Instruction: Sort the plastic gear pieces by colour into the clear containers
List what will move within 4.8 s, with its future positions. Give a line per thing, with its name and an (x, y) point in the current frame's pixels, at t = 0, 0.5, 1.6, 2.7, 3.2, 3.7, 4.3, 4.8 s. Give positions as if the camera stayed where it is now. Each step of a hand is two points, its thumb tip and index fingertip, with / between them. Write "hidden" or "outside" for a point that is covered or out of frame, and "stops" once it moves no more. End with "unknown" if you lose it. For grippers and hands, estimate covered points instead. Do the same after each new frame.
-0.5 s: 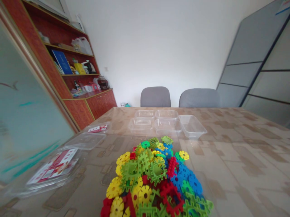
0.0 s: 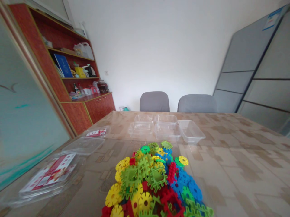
pile of colourful plastic gear pieces: (154, 184) (154, 184) (154, 184) (154, 184) (154, 184) (154, 184) (153, 187) (149, 188)

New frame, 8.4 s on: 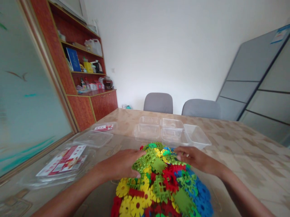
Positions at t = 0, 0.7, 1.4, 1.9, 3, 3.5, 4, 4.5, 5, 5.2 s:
light green square lattice piece: (144, 162) (145, 164) (145, 169) (144, 171) (156, 147) (171, 128) stops
light green square gear piece: (172, 159) (176, 159) (177, 160) (177, 160) (176, 146) (174, 127) stops
left hand: (138, 177)/(147, 153) (147, 159)/(149, 158) (146, 172)/(149, 163) (141, 185)/(150, 163) (154, 157)/(158, 142) unknown
right hand: (178, 158)/(174, 157) (179, 161)/(175, 160) (175, 168)/(170, 159) (175, 167)/(168, 157) (176, 151)/(171, 142) (173, 121)/(173, 118) (188, 139)/(184, 140) (185, 154)/(177, 153) (180, 159)/(179, 163) (181, 171)/(176, 165)

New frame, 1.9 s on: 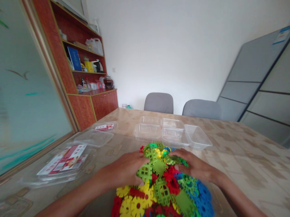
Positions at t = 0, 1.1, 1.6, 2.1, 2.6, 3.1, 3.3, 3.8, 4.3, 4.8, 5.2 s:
light green square lattice piece: (145, 172) (157, 148) (172, 128) stops
light green square gear piece: (178, 160) (177, 146) (175, 128) stops
red square frame gear piece: (172, 181) (172, 181) (172, 181) (172, 181) (172, 181) (172, 181) (172, 181) (172, 181) (173, 182) (172, 172) (171, 172)
left hand: (141, 186)/(150, 164) (154, 157)/(159, 142) unknown
right hand: (175, 168)/(169, 158) (177, 152)/(172, 142) (174, 121)/(174, 118) (189, 140)/(184, 140) (186, 154)/(177, 154) (181, 160)/(180, 164) (182, 172)/(177, 166) (180, 171)/(180, 171) (178, 205)/(163, 170) (178, 176)/(176, 179) (177, 174)/(173, 173)

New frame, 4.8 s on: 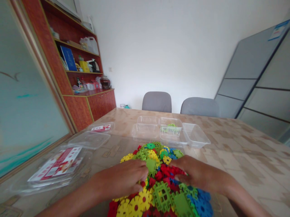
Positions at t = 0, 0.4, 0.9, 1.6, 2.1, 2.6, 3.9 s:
red square frame gear piece: (170, 173) (168, 173) (165, 178) (165, 178) (166, 174) (164, 180) (175, 133)
red plastic gear piece: (152, 182) (150, 181) (148, 174) (146, 176) (144, 177) (143, 175) (153, 161)
left hand: (138, 186)/(142, 187) (142, 183)/(144, 181) (143, 174)/(146, 176) (143, 177)/(145, 176) (139, 178)/(145, 178) (141, 184)/(146, 177) (151, 161)/(155, 163)
right hand: (176, 176)/(175, 179) (175, 174)/(171, 174) (175, 186)/(164, 173) (172, 190)/(161, 174) (174, 180)/(164, 172) (167, 200)/(158, 171) (184, 134)/(177, 130)

